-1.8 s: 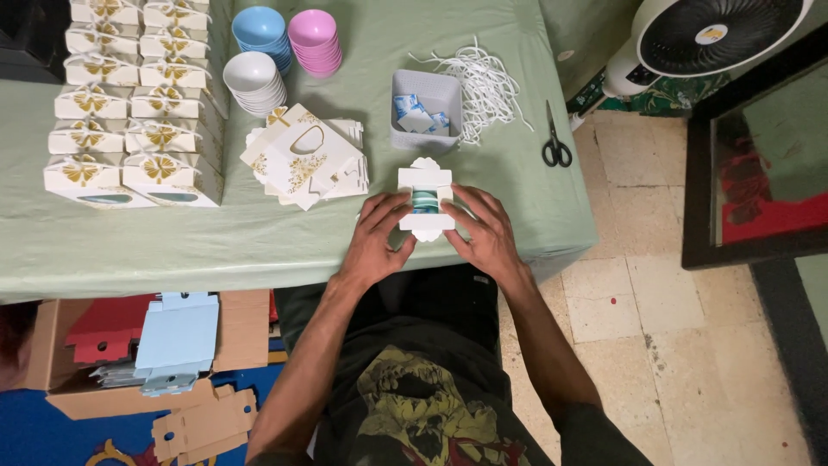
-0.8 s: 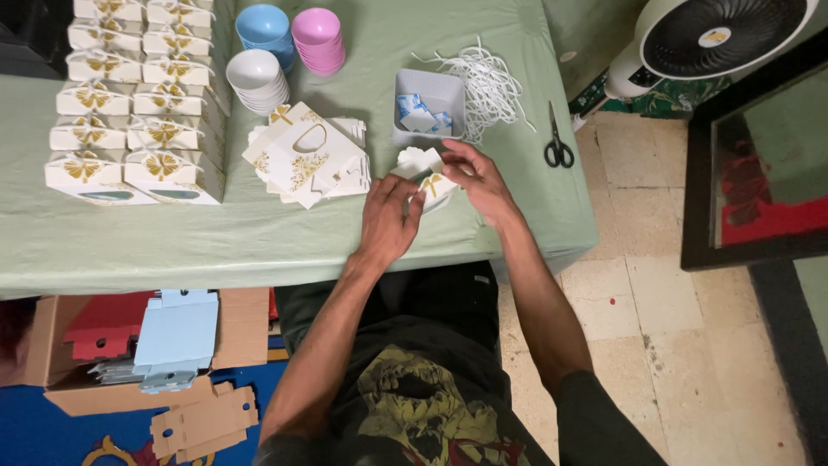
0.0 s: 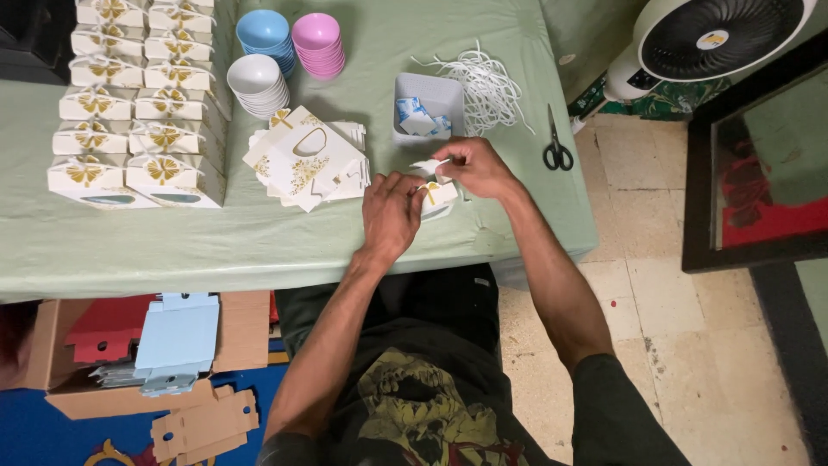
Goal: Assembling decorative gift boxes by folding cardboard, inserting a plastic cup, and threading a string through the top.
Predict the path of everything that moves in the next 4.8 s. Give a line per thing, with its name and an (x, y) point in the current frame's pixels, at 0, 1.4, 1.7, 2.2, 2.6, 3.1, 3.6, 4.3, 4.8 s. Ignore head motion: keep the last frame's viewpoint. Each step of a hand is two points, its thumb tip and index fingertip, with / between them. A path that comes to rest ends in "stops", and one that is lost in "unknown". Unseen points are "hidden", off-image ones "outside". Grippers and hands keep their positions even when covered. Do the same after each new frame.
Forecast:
right hand: (435, 172)/(430, 159) (440, 179)/(448, 189) (442, 180)/(447, 188) (445, 187)/(449, 193) (444, 199)/(450, 200) (440, 197)/(446, 198) (440, 193)/(456, 181) (449, 190)/(454, 183) (447, 192)/(454, 185)

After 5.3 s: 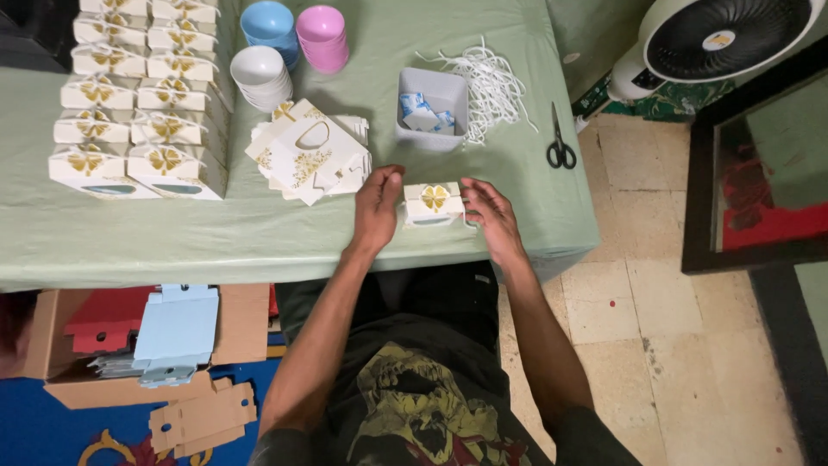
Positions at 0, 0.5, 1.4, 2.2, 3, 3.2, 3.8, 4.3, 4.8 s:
white string: (466, 217) (431, 203) (431, 203) (436, 186) (435, 178) (443, 179) (436, 181) (427, 174) (430, 174)
left hand: (393, 173)/(402, 170) (394, 218)/(392, 205) (386, 215)/(384, 194) (415, 191)/(414, 190) (417, 185)/(416, 185) (424, 188)/(422, 190) (413, 182)/(409, 185) (416, 181)/(409, 184) (424, 181)/(416, 191)
right hand: (470, 191)/(464, 179) (463, 221)/(466, 194) (470, 213)/(464, 203) (453, 196)/(452, 190) (447, 182)/(445, 172) (448, 184)/(451, 165) (454, 188)/(455, 178) (434, 179)/(434, 170) (433, 182)/(430, 175)

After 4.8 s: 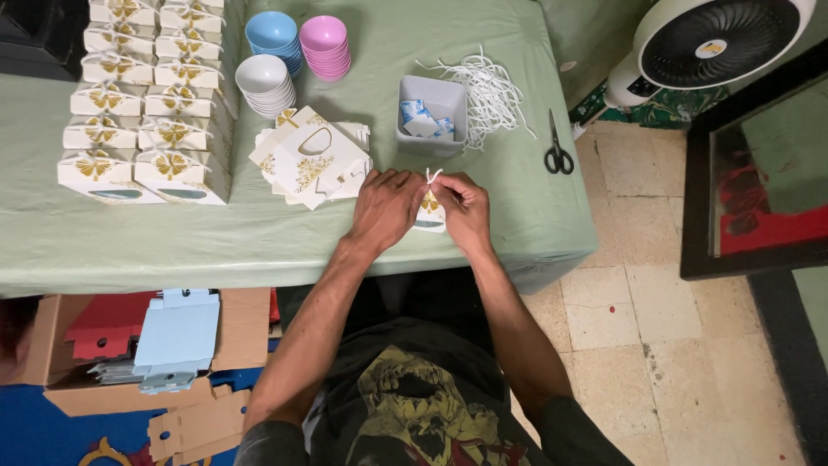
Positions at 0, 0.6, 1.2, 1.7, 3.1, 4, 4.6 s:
left hand: (426, 185)/(417, 195) (431, 196)/(434, 185) (432, 190)/(429, 185) (432, 183)/(427, 178) (430, 179)/(419, 171) (434, 180)/(419, 169) (437, 176)/(430, 169)
right hand: (434, 187)/(431, 180) (433, 187)/(431, 189) (434, 185)/(435, 182) (435, 181)/(437, 172) (427, 190)/(431, 177) (442, 177)/(441, 166) (437, 177)/(438, 168)

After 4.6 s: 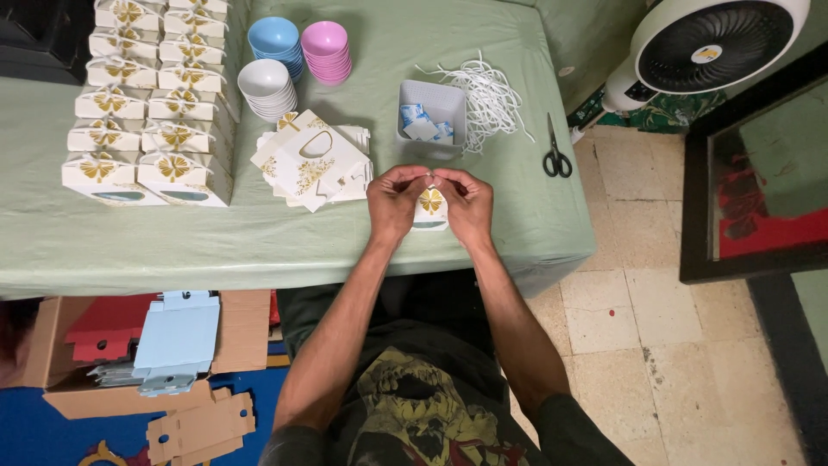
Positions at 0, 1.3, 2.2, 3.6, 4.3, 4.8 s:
left hand: (436, 178)/(429, 170) (438, 189)/(428, 186) stops
right hand: (436, 179)/(437, 170) (435, 190)/(430, 180) (434, 185)/(433, 188) (434, 190)/(433, 179) (435, 191)/(434, 166) (430, 198)/(435, 173)

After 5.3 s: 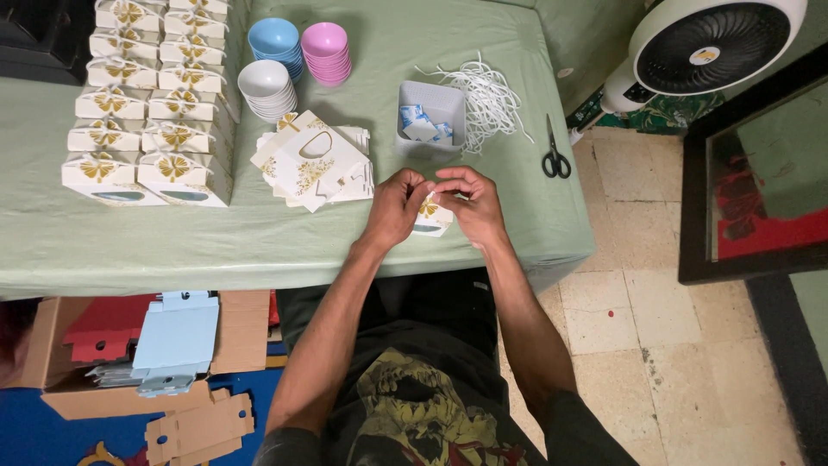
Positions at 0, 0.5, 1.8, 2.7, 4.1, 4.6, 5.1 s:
left hand: (431, 183)/(424, 194) (429, 182)/(422, 193) (413, 182)/(410, 162) (433, 191)/(432, 185) (432, 186)/(425, 193) stops

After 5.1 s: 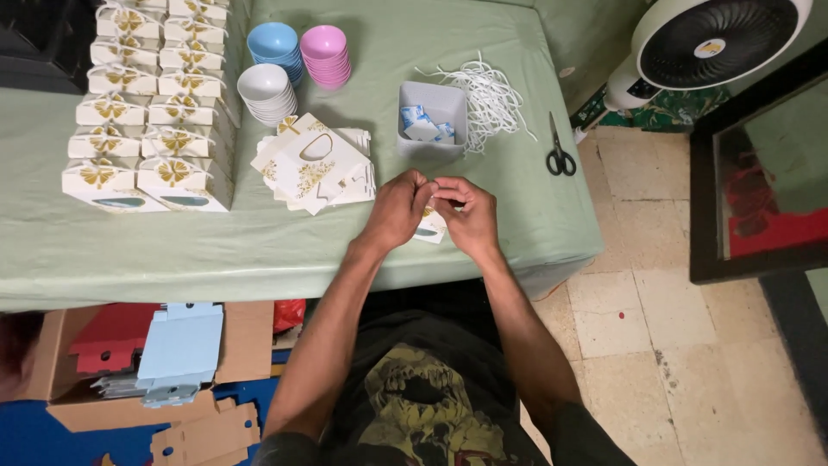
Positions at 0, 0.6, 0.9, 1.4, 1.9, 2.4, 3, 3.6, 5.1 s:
white gift box with gold butterfly: (430, 224) (432, 222) (432, 223) (429, 223) (423, 220) (425, 220) (427, 220) (422, 213) (187, 222)
white string: (431, 201) (434, 195) (434, 199) (431, 202) (426, 198) (429, 196) (430, 197) (424, 201) (188, 213)
left hand: (431, 185)/(427, 196) (434, 180)/(429, 190) (437, 184)/(429, 195) (431, 184)/(428, 200) (425, 184)/(423, 201) (429, 179)/(424, 195) (427, 178)/(424, 195) (419, 231)/(394, 201) (225, 246)/(133, 231)
right hand: (431, 200)/(432, 181) (436, 195)/(433, 191) (434, 201)/(435, 201) (426, 204)/(438, 198) (430, 197)/(427, 195) (432, 200)/(436, 201) (435, 206)/(439, 203) (432, 236)/(441, 202) (216, 246)/(227, 206)

